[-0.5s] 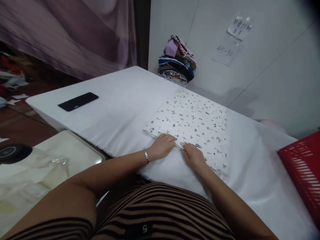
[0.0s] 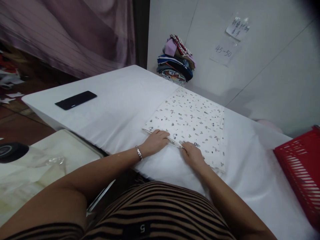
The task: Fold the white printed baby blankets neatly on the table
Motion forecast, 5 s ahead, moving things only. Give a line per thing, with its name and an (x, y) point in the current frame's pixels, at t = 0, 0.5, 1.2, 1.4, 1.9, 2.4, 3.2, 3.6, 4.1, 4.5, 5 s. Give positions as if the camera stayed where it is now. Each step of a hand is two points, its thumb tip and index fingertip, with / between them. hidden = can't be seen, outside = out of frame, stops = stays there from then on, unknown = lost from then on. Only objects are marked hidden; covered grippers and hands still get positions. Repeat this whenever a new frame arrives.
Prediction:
left hand: (168, 142)/(166, 144) (167, 144)/(165, 147) (159, 141)/(161, 142) (158, 139)/(158, 141) (158, 138)/(159, 140) (148, 136)/(150, 136) (150, 136)/(150, 136) (154, 136)/(155, 138) (155, 137)/(157, 138) (159, 139)/(159, 141) (158, 137)/(158, 139)
right hand: (182, 149)/(181, 148) (179, 151)/(179, 149) (172, 145)/(171, 144) (172, 145)/(172, 145) (167, 144)/(168, 143) (163, 140)/(164, 141) (163, 140)/(163, 140) stops

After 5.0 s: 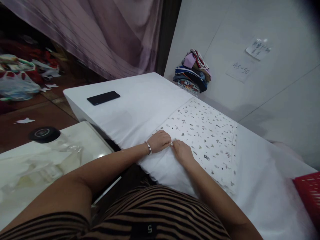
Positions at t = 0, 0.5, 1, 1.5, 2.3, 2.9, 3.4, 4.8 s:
left hand: (170, 143)/(169, 144) (156, 135)/(157, 136) (154, 135)/(155, 136) (156, 133)/(157, 131) (151, 135)/(156, 135) (154, 132)/(155, 129) (158, 134)/(158, 130) (158, 140)/(156, 128)
right hand: (172, 146)/(173, 146) (171, 146)/(172, 146) (172, 146)/(172, 146) (171, 146)/(172, 147) (170, 149)/(170, 146) (172, 148)/(170, 146) (172, 146)/(169, 144) (164, 146)/(165, 145)

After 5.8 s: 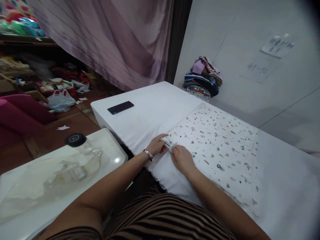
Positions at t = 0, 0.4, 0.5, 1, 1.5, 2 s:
left hand: (164, 143)/(168, 136) (161, 141)/(166, 137) (160, 141)/(165, 138) (158, 143)/(163, 141) (161, 145)/(164, 146) (167, 141)/(164, 139)

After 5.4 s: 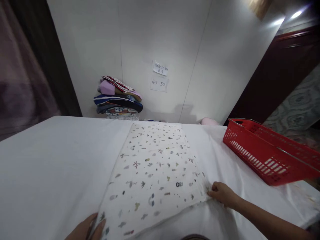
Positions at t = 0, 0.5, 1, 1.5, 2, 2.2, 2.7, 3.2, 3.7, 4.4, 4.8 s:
white printed baby blanket: (157, 165) (158, 164) (160, 166) (159, 167) (157, 166) (160, 167) (165, 167) (161, 167) (162, 164) (157, 160) (156, 162)
right hand: (209, 194)/(213, 193) (209, 195)/(213, 195) (207, 197)/(215, 196) (209, 198)/(215, 196) (214, 196)/(216, 197) (219, 199)/(221, 199) (217, 201)/(222, 201) (167, 183)/(164, 168) (164, 182)/(161, 168) (164, 183)/(160, 166) (173, 146)/(176, 140)

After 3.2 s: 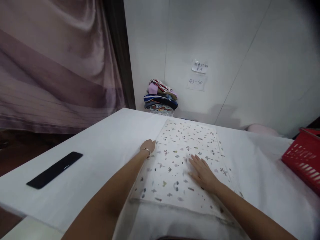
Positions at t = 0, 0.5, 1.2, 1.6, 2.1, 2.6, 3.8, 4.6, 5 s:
white printed baby blanket: (186, 160) (188, 159) (183, 154) stops
left hand: (155, 141)/(153, 144) (160, 134)/(158, 135) (163, 127)/(160, 128) (169, 132)/(164, 128) (169, 132)/(163, 127) (169, 132)/(163, 127) (171, 143)/(167, 136) (167, 158)/(165, 148) (182, 199)/(183, 184)
right hand: (190, 175)/(189, 161) (187, 174)/(186, 160) (187, 174)/(186, 158) (202, 144)/(206, 140) (205, 138)/(211, 136) (202, 133)/(207, 131) (200, 149)/(205, 144) (210, 170)/(213, 162) (255, 196)/(248, 190)

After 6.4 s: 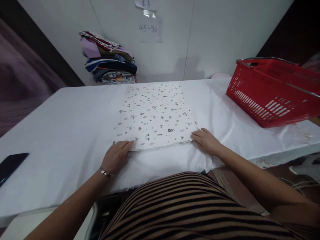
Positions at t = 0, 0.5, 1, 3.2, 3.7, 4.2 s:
white printed baby blanket: (154, 115) (157, 114) (159, 113) (155, 116) (156, 121) (156, 122)
left hand: (124, 152)/(133, 143) (120, 146)/(127, 138) (120, 145)/(128, 141) unknown
right hand: (197, 141)/(190, 139) (170, 147)/(165, 139) (187, 139)/(179, 135) (182, 87)/(182, 86) (179, 91)/(178, 89) (178, 92)/(177, 90)

